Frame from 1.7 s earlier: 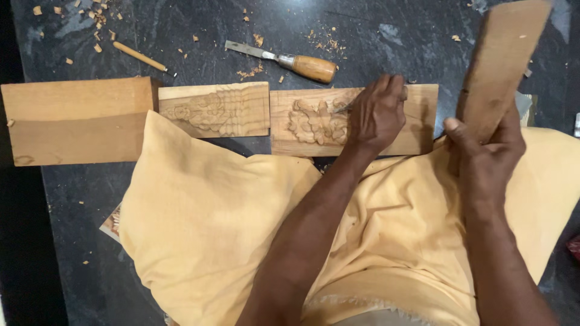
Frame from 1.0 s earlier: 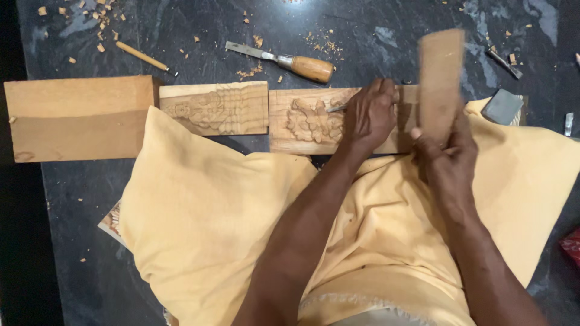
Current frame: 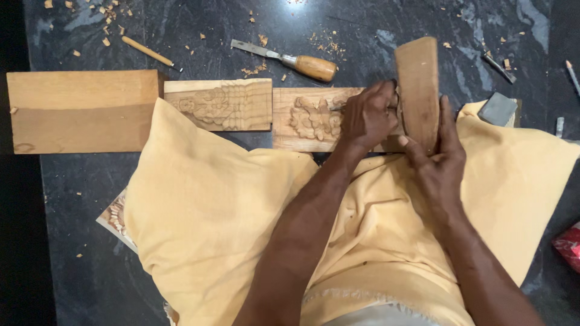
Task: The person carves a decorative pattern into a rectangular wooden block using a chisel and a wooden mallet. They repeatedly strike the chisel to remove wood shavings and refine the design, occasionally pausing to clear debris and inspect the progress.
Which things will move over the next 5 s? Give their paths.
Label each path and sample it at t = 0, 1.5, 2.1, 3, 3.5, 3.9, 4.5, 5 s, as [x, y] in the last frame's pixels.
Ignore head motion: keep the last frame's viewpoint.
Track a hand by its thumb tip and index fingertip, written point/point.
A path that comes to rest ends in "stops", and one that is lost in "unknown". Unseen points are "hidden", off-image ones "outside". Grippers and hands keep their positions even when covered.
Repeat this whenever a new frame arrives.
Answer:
wooden block mallet: [419, 93] [405, 106] [434, 98] [423, 98] [453, 89] [429, 92] [471, 71] [451, 72]
small dark-handled chisel: [346, 106] [339, 109] [344, 107] [351, 102] [355, 101] [360, 97] [366, 88] [370, 84]
left hand: [391, 105]/[393, 95] [379, 113]/[383, 99] [391, 105]/[392, 93] [390, 89]/[397, 75] [395, 94]/[399, 72] [400, 93]/[404, 71] [408, 75]/[408, 70] [405, 74]/[412, 62]
right hand: [403, 140]/[444, 97] [390, 142]/[419, 106] [411, 135]/[446, 102] [409, 131]/[432, 99] [427, 125]/[460, 93] [418, 126]/[443, 97] [441, 113]/[480, 82] [434, 102]/[460, 72]

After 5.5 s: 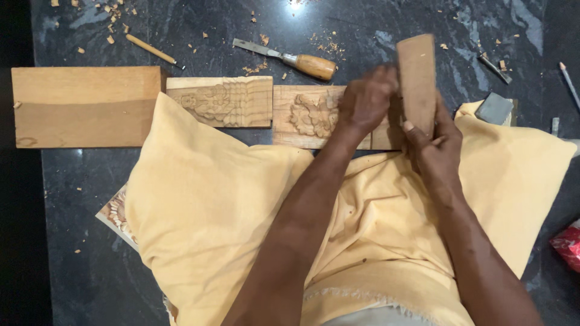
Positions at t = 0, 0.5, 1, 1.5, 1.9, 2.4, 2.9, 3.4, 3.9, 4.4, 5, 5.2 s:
wooden block mallet: [418, 88] [454, 69] [430, 72] [458, 74] [478, 73] [475, 76] [483, 67] [416, 67] [465, 53] [470, 50] [436, 60] [432, 58]
small dark-handled chisel: [343, 96] [345, 92] [347, 90] [325, 55] [325, 69] [342, 74] [343, 72] [354, 79] [340, 68] [357, 70] [364, 79] [348, 66]
left hand: [385, 81]/[394, 72] [385, 74]/[392, 60] [390, 72]/[393, 56] [344, 48]/[336, 53] [338, 74]/[330, 72] [354, 79]/[350, 73] [354, 76]/[354, 72] [365, 83]/[365, 80] [352, 71]/[350, 66] [369, 78]/[364, 69] [370, 80]/[373, 68] [360, 72]/[361, 62]
right hand: [410, 122]/[428, 87] [430, 113]/[465, 74] [420, 108]/[440, 72] [445, 111]/[463, 76] [464, 109]/[484, 74] [462, 112]/[484, 75] [467, 114]/[503, 71] [429, 109]/[448, 59] [455, 103]/[513, 49] [455, 102]/[527, 44] [438, 107]/[479, 57] [436, 106]/[472, 54]

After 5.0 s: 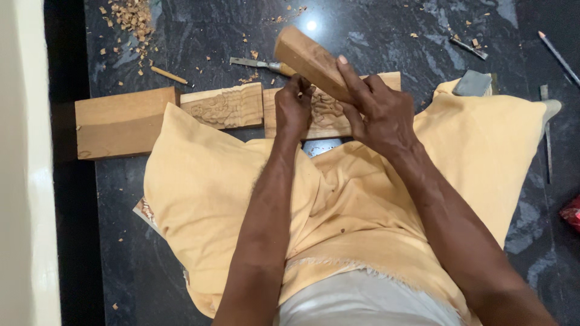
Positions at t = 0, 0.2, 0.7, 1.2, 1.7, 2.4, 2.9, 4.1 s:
wooden block mallet: [319, 66] [323, 64] [334, 52] [317, 65] [338, 52] [321, 68] [348, 48] [337, 50]
small dark-handled chisel: [302, 88] [289, 79] [291, 78] [301, 84] [293, 80] [304, 88] [294, 78] [299, 78]
right hand: [342, 105]/[342, 59] [345, 104]/[346, 57] [348, 94]/[366, 48] [340, 103]/[338, 57] [352, 96]/[367, 46] [343, 104]/[342, 60] [360, 89]/[377, 38] [352, 91]/[367, 43]

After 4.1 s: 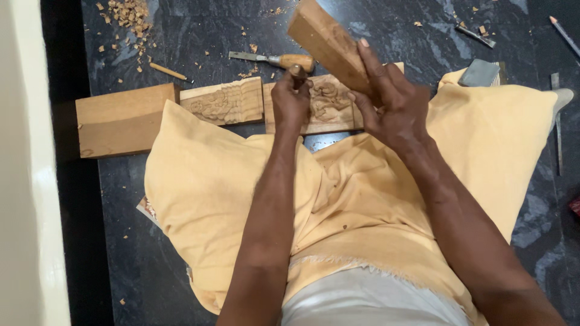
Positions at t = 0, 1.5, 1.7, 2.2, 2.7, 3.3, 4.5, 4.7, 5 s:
wooden block mallet: [333, 51] [394, 40] stops
small dark-handled chisel: [297, 77] [197, 55] [197, 65] [202, 63] [204, 58] [201, 57] stops
rectangular wooden block with carved relief and plain end: [333, 103] [333, 103] [326, 101] [318, 55] [346, 46] [356, 16] [338, 72] [337, 54] [357, 106]
left hand: [307, 82]/[305, 76] [206, 50]/[202, 47] [202, 55]/[201, 55] [210, 53]/[209, 51] [211, 49]/[210, 45] [210, 48]/[206, 44] [209, 49]/[208, 45] [207, 50]/[204, 47] [204, 50]/[202, 46]
right hand: [350, 93]/[364, 44] [365, 92]/[373, 39] [338, 143]/[327, 74] [322, 96]/[312, 32] [346, 30]/[347, 25] [349, 28]/outside [341, 97]/[320, 80] [335, 69]/[319, 51] [361, 121]/[340, 100]

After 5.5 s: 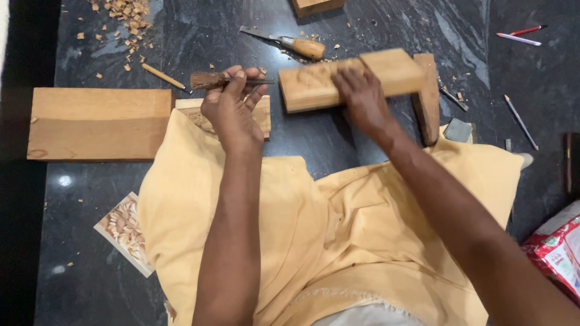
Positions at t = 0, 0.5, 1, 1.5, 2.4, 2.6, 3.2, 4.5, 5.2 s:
small dark-handled chisel: [230, 81] [228, 80] [207, 77] [237, 27] [260, 28] [259, 34] [253, 38] [255, 34] [247, 59]
rectangular wooden block with carved relief and plain end: [352, 81] [348, 104] [332, 117] stops
left hand: [241, 73]/[238, 69] [240, 72]/[237, 67] [220, 69]/[216, 63] [247, 44]/[254, 32] [273, 25]/[275, 28] [271, 32]/[273, 31] [268, 41]/[267, 32] [265, 36]/[267, 35] [260, 52]/[262, 50]
right hand: [349, 103]/[335, 73] [357, 102]/[378, 67] [341, 113]/[363, 87] [421, 86]/[423, 74] [439, 66]/[439, 58] [440, 67]/[440, 59] [447, 70]/[446, 62] [438, 124]/[445, 110] [466, 115]/[468, 104]

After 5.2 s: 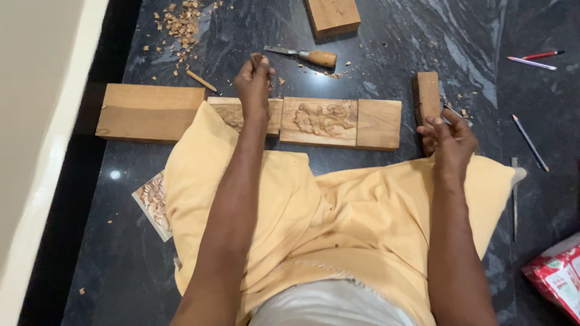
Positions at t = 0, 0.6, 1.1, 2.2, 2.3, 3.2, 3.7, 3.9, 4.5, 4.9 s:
small dark-handled chisel: [257, 65] [295, 84] [247, 71] [339, 100] [339, 100] [370, 81] stops
left hand: [266, 60]/[269, 59] [297, 67]/[295, 64] [238, 57]/[237, 58] [340, 99]/[339, 87] [343, 101]/[341, 92] [223, 46]/[223, 41] [217, 43]/[217, 39] [215, 43]/[218, 40] [245, 55]/[242, 49] [304, 46]/[304, 29]
right hand: [436, 119]/[441, 111] [370, 115]/[374, 101] [424, 106]/[442, 98] [337, 124]/[346, 96] [340, 115]/[340, 100] [373, 81]/[375, 79] [433, 61]/[436, 55] [505, 79]/[505, 75] [465, 88]/[463, 91] [431, 104]/[441, 99]

